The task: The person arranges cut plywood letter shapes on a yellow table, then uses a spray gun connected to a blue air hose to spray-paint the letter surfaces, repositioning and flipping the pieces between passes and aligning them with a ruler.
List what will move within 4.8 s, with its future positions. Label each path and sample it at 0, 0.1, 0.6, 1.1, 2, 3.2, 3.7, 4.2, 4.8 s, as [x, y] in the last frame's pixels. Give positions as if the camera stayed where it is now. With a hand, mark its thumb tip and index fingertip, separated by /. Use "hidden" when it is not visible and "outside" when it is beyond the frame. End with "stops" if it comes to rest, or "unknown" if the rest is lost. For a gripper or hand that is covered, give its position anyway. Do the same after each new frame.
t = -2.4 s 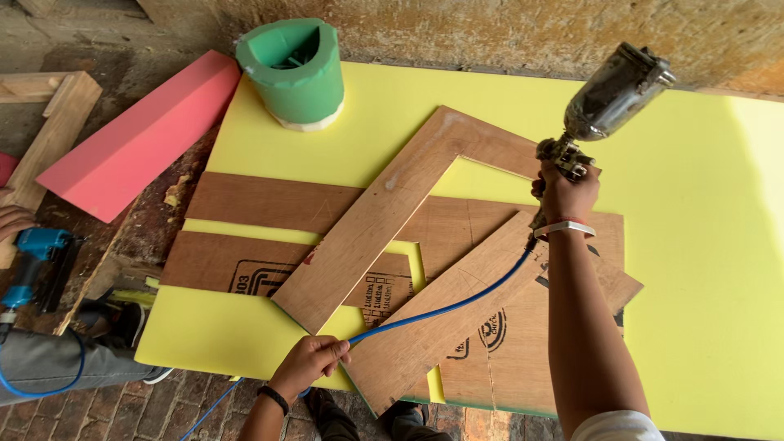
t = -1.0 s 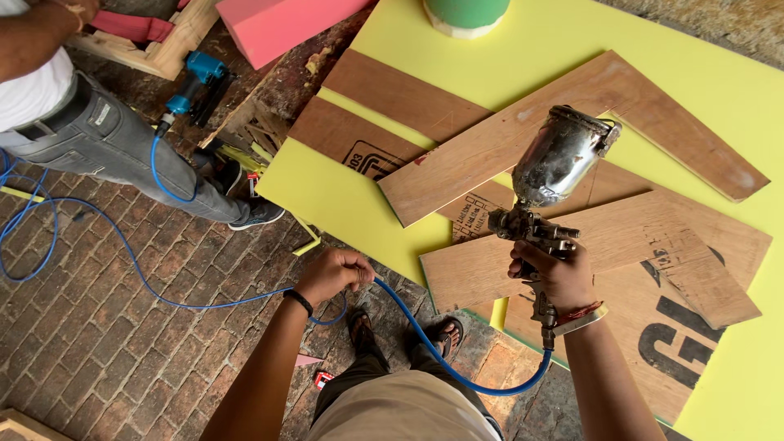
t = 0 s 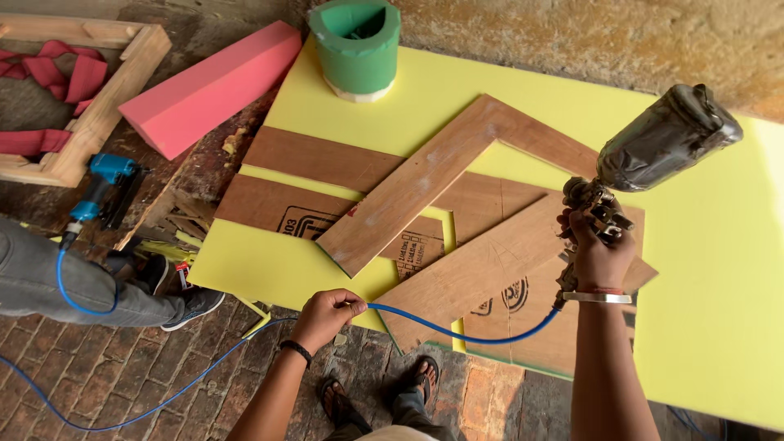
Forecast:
metal spray gun: [619, 178] [622, 210] [677, 289] [780, 381] [509, 361] [484, 209] [209, 167] [211, 157] [208, 163]
blue spray gun air hose: [459, 337] [459, 360] [468, 394] [493, 425] outside [373, 382] [166, 352] [246, 356] [216, 345]
left hand: [365, 306]/[364, 308] [372, 312]/[371, 313] [398, 325]/[395, 324] [424, 345]/[423, 345] [357, 373]/[359, 367] [325, 335]/[325, 319] [231, 242]/[227, 232] [220, 206]/[224, 200] [217, 217]/[198, 202]
right hand: [574, 211]/[582, 197] [584, 246]/[591, 233] [615, 309]/[626, 299] [696, 378]/[704, 374] [491, 401]/[502, 379] [456, 244]/[472, 226] [211, 242]/[227, 204] [271, 239]/[275, 230] [318, 254]/[325, 249]

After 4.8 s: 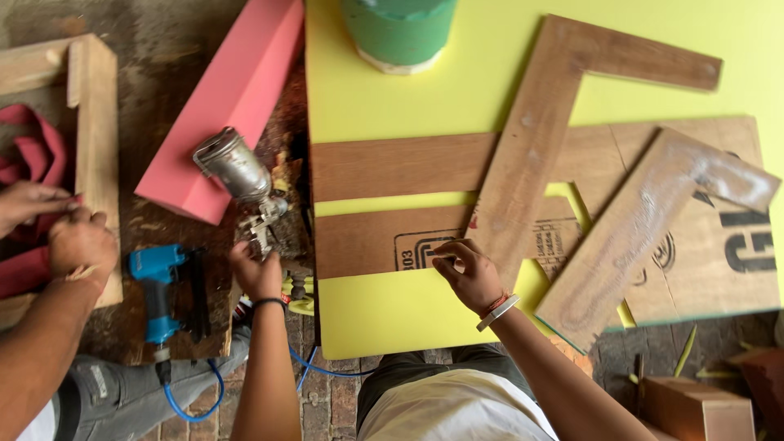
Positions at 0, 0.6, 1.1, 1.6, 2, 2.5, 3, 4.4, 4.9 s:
blue spray gun air hose: [312, 367] [270, 356] stops
large L-shaped plywood piece: [537, 110] [542, 118] [562, 97] [630, 71] outside outside outside [763, 118] [777, 109]
small L-shaped plywood piece: [643, 208] [643, 208] [643, 208] [643, 208] [643, 208] [606, 190] [553, 189] stops
left hand: [274, 250]/[245, 241] [514, 271]/[468, 215] [551, 259]/[484, 196] [666, 313]/[543, 245] [693, 288]/[657, 242] [686, 231]/[671, 218] [663, 186]/[664, 196] [665, 292]/[652, 295] [676, 290]/[666, 294]
right hand: [436, 262]/[437, 252] [547, 290]/[544, 283] [554, 202]/[522, 197] [599, 150]/[543, 167] outside outside outside outside outside

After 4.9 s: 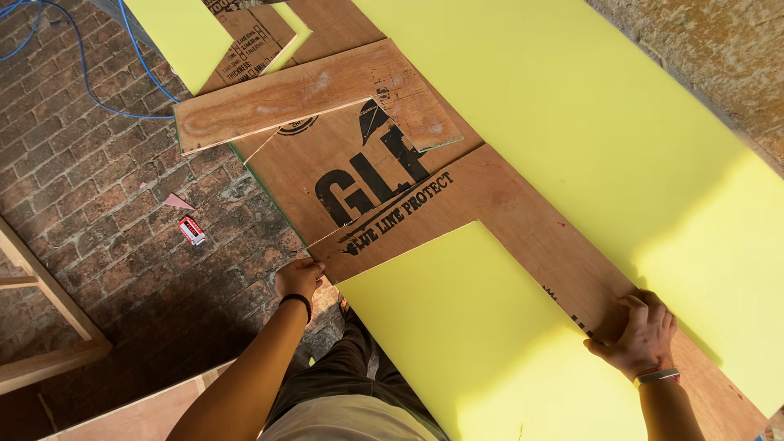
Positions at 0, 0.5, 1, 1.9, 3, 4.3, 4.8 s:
large L-shaped plywood piece: [533, 233] [532, 241] [515, 244] [535, 220] stops
small L-shaped plywood piece: [312, 88] [312, 88] [312, 88] [312, 88] [350, 88] [526, 221] [486, 286]
left hand: [319, 266]/[315, 265] [319, 269]/[316, 269] [372, 286]/[369, 255] [310, 198]/[305, 166] [250, 159]/[262, 122] [312, 226]/[327, 223] [346, 293]/[344, 291]
right hand: [590, 343]/[623, 297] [573, 345]/[603, 295] [561, 357]/[596, 305] [423, 247]/[431, 237] [319, 131]/[327, 137] [565, 348]/[600, 291] [538, 391]/[558, 332]

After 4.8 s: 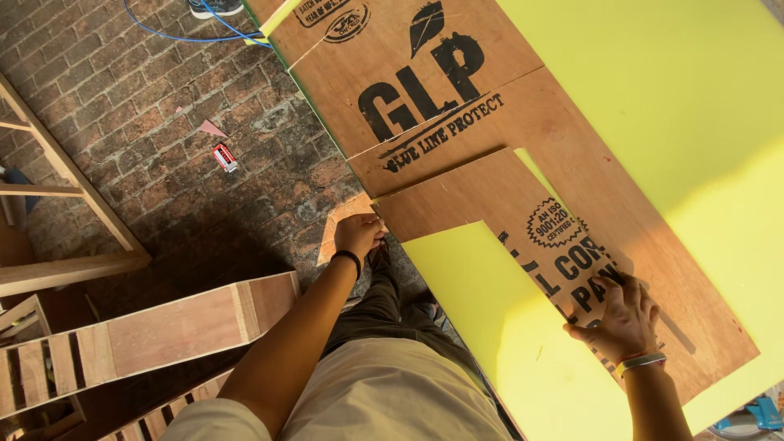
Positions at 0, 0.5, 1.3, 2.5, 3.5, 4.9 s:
small L-shaped plywood piece: [527, 227] [533, 237] [530, 247] [540, 228] hidden hidden
left hand: [382, 221]/[378, 220] [385, 218]/[383, 217] [384, 223]/[381, 220] [408, 234]/[428, 213] [264, 78]/[271, 70] outside
right hand: [568, 333]/[598, 278] [563, 343]/[596, 290] [551, 346]/[583, 297] [510, 271]/[527, 269] [340, 57]/[346, 52] [339, 11]/[354, 13]

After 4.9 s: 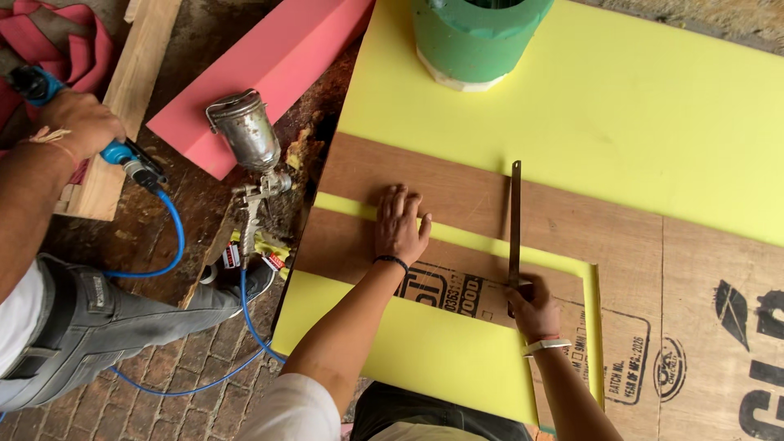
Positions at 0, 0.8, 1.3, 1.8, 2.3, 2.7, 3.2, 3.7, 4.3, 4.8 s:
long dark ruler-like steel blade: [514, 233] [382, 125] [399, 133] [436, 152] [534, 177] [567, 180] [690, 221] [721, 232] outside outside
left hand: [429, 215]/[418, 197] [410, 202]/[401, 190] [404, 203]/[394, 188] [402, 202]/[393, 188] [412, 194]/[407, 186] [584, 244]/[551, 220] [541, 234]/[491, 191] outside/[758, 275] [747, 316]/[715, 260] outside
right hand: [510, 293]/[519, 280] [434, 146]/[416, 129] [431, 152]/[402, 135] [474, 167]/[445, 153] [567, 193]/[541, 180] [589, 189]/[568, 180] [709, 230]/[692, 224] [731, 240]/[712, 236] outside outside

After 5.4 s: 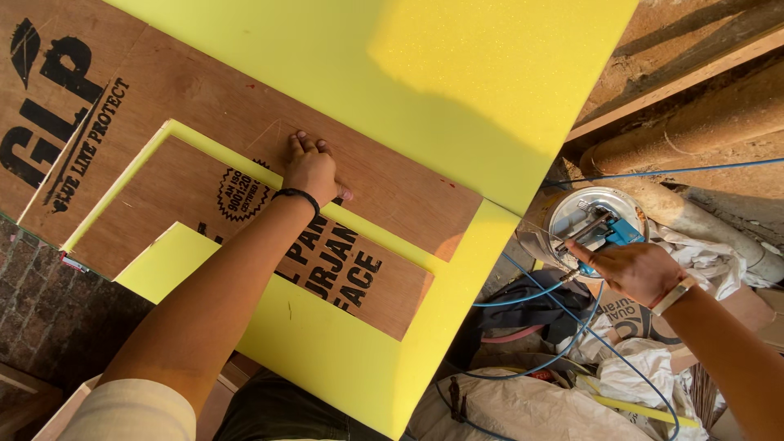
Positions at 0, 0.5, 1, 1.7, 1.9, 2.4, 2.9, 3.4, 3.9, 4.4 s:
long dark ruler-like steel blade: [533, 224] [617, 242] [296, 197] outside outside outside outside outside outside outside
left hand: [351, 198]/[318, 137] [356, 192]/[325, 138] [198, 238]/[202, 225] outside outside outside outside outside outside outside
right hand: [604, 270]/[563, 239] [607, 322]/[644, 289] [302, 289]/[322, 259] [12, 182]/[22, 162] outside outside outside outside outside outside

